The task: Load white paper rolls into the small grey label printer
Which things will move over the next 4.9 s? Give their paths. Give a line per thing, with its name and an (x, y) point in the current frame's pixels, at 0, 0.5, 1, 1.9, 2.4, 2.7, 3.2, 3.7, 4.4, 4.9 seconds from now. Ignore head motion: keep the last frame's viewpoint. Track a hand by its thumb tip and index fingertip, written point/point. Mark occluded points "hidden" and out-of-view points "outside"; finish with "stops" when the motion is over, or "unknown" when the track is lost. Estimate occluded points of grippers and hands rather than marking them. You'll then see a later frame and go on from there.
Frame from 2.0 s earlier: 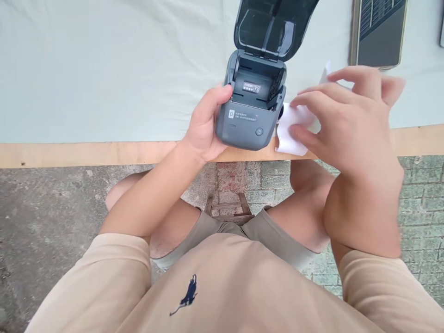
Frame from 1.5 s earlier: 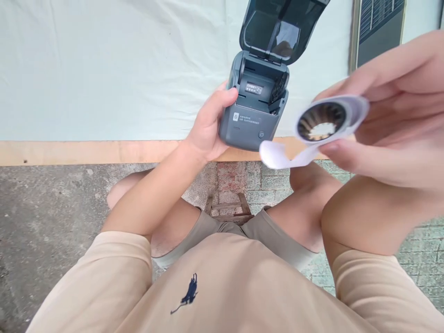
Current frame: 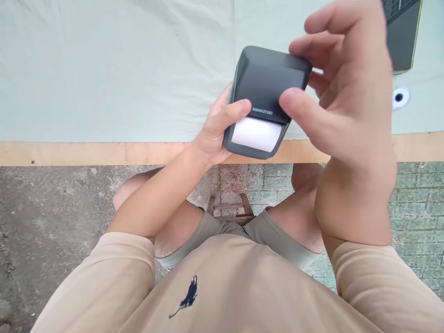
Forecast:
grey label printer: (265, 102) (266, 101) (268, 97) (256, 93) (260, 93) (260, 92) (257, 85) (256, 88) (263, 94) (272, 94)
thin white paper roll with wide black core: (255, 134) (260, 128) (272, 100) (323, 128) (307, 135) stops
thicker white paper roll with narrow core: (399, 97) (399, 97) (399, 97) (399, 97) hidden hidden (284, 96) (286, 95) (260, 104) (270, 119)
left hand: (250, 93)/(261, 84) (235, 88)/(256, 92) (243, 88)/(258, 83) (229, 78)/(257, 83) (234, 71)/(263, 84) (237, 79)/(261, 76) (254, 98)/(264, 84) (256, 97)/(266, 84) (248, 92)/(255, 85) (264, 107)/(265, 83)
right hand: (283, 94)/(295, 43) (283, 106)/(295, 51) (322, 76)/(300, 88) (302, 138)/(317, 120) unknown

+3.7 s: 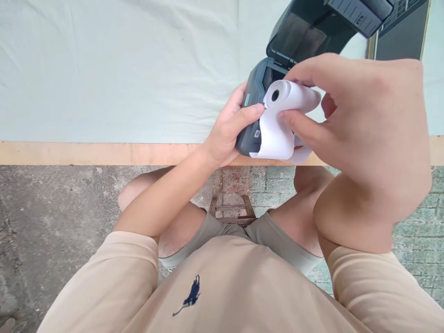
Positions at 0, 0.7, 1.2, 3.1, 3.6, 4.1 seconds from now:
grey label printer: (260, 91) (267, 97) (276, 97) (268, 96) (271, 105) (267, 101)
thicker white paper roll with narrow core: (290, 99) (266, 107) (274, 121) (268, 103) (281, 127) (422, 45)
left hand: (260, 100)/(270, 87) (252, 95)/(259, 88) (268, 110)/(269, 86) (232, 86)/(258, 88) (267, 109)/(278, 93) (249, 90)/(267, 90)
right hand: (294, 113)/(288, 94) (275, 132)/(274, 121) (381, 24)/outside unknown

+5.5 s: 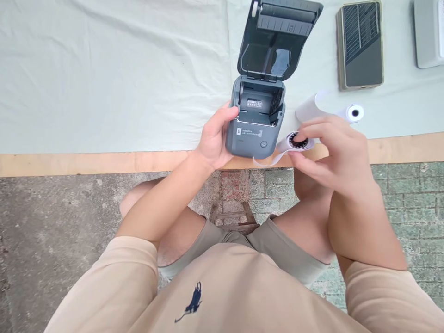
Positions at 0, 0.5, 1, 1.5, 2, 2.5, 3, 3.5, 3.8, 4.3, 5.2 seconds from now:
grey label printer: (256, 111) (257, 102) (257, 108) (261, 110) (257, 114) (255, 111) (257, 112) (259, 109) (262, 112) (257, 111) (256, 112)
thin white paper roll with wide black core: (295, 142) (277, 115) (259, 106) (261, 116) (251, 142) (252, 135) (255, 137) (262, 109) (268, 124) (322, 100) (292, 152)
left hand: (238, 103)/(254, 100) (254, 112)/(261, 98) (238, 101)/(251, 103) (255, 115)/(257, 99) (242, 102)/(256, 105) (237, 94)/(253, 105) (228, 103)/(246, 106) (225, 92)/(250, 107) (255, 113)/(263, 105) (238, 104)/(256, 104) (237, 104)/(258, 103)
right hand: (295, 152)/(299, 144) (276, 127)/(281, 108) (267, 124)/(269, 116) unknown

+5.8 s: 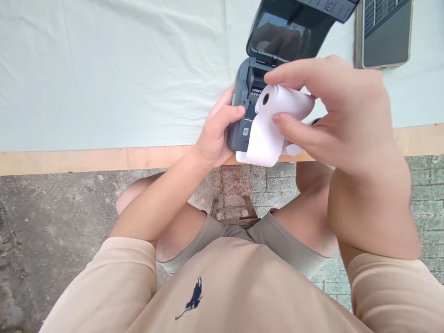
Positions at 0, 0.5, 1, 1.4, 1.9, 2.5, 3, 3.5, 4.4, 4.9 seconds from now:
grey label printer: (253, 94) (258, 93) (260, 96) (259, 95) (270, 102) (264, 102) (263, 100) (262, 101) (265, 101) (261, 93)
thicker white paper roll with narrow core: (283, 105) (268, 96) (260, 104) (261, 103) (262, 137) (260, 140) (258, 136) (254, 140) (273, 125) (336, 71)
left hand: (246, 97)/(255, 89) (243, 93)/(254, 83) (250, 100)/(255, 88) (251, 97)/(255, 87) (244, 84)/(266, 86) (252, 104)/(259, 83) (242, 90)/(256, 82) (233, 99)/(248, 94) (262, 103)/(269, 94) (233, 81)/(261, 87)
right hand: (287, 127)/(274, 95) (273, 97)/(279, 92) (287, 111)/(296, 111) (275, 162)/(272, 130) unknown

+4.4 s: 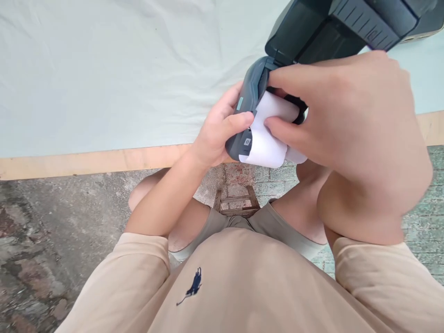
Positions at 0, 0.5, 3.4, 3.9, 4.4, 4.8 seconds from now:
grey label printer: (260, 97) (256, 88) (256, 86) (266, 98) (253, 88) (253, 85)
thin white paper roll with wide black core: (296, 155) (296, 155) (256, 95) (274, 117) (311, 119) (323, 119)
thicker white paper roll with narrow core: (272, 120) (350, 50) stops
left hand: (257, 101)/(265, 88) (223, 75)/(255, 80) (223, 78)/(242, 77) (255, 103)/(272, 84) (216, 73)/(251, 70) (215, 72)/(248, 66)
right hand: (283, 115)/(282, 110) (345, 71)/(351, 38) unknown

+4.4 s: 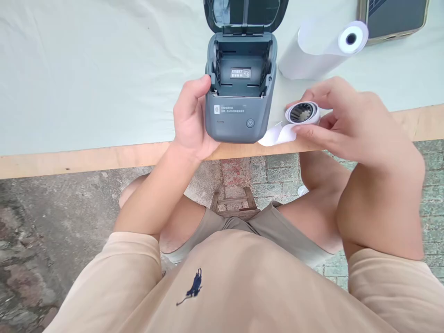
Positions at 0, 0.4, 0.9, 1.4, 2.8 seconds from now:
grey label printer: (240, 83) (240, 80) (240, 86) (228, 83) hidden
thin white paper roll with wide black core: (300, 115) (312, 114) stops
thicker white paper roll with narrow core: (333, 48) (333, 48) (300, 61) (247, 82) hidden
left hand: (203, 67)/(237, 66) (202, 66)/(235, 62) (206, 70)/(232, 73) (226, 86)/(244, 77) unknown
right hand: (298, 133)/(302, 108) (347, 95)/(363, 57) unknown

